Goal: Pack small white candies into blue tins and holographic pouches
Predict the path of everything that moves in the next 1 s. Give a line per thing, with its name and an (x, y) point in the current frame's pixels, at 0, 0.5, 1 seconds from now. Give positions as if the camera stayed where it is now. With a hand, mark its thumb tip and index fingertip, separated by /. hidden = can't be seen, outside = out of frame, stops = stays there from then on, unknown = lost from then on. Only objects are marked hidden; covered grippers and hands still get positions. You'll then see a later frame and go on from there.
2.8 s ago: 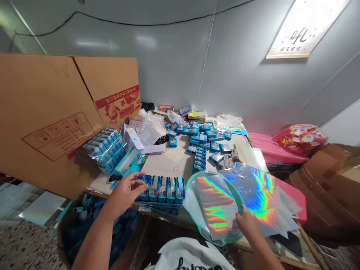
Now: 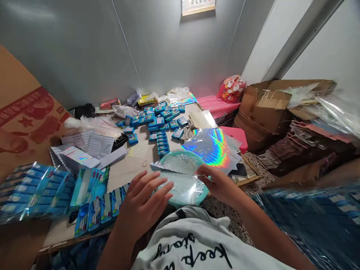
holographic sticker sheet: (181, 185) (158, 205) (140, 235)
left hand: (163, 194)/(170, 185) (155, 180)/(155, 184) (139, 198)/(142, 193)
right hand: (200, 176)/(198, 177) (177, 181)/(170, 180) (153, 193)/(148, 198)

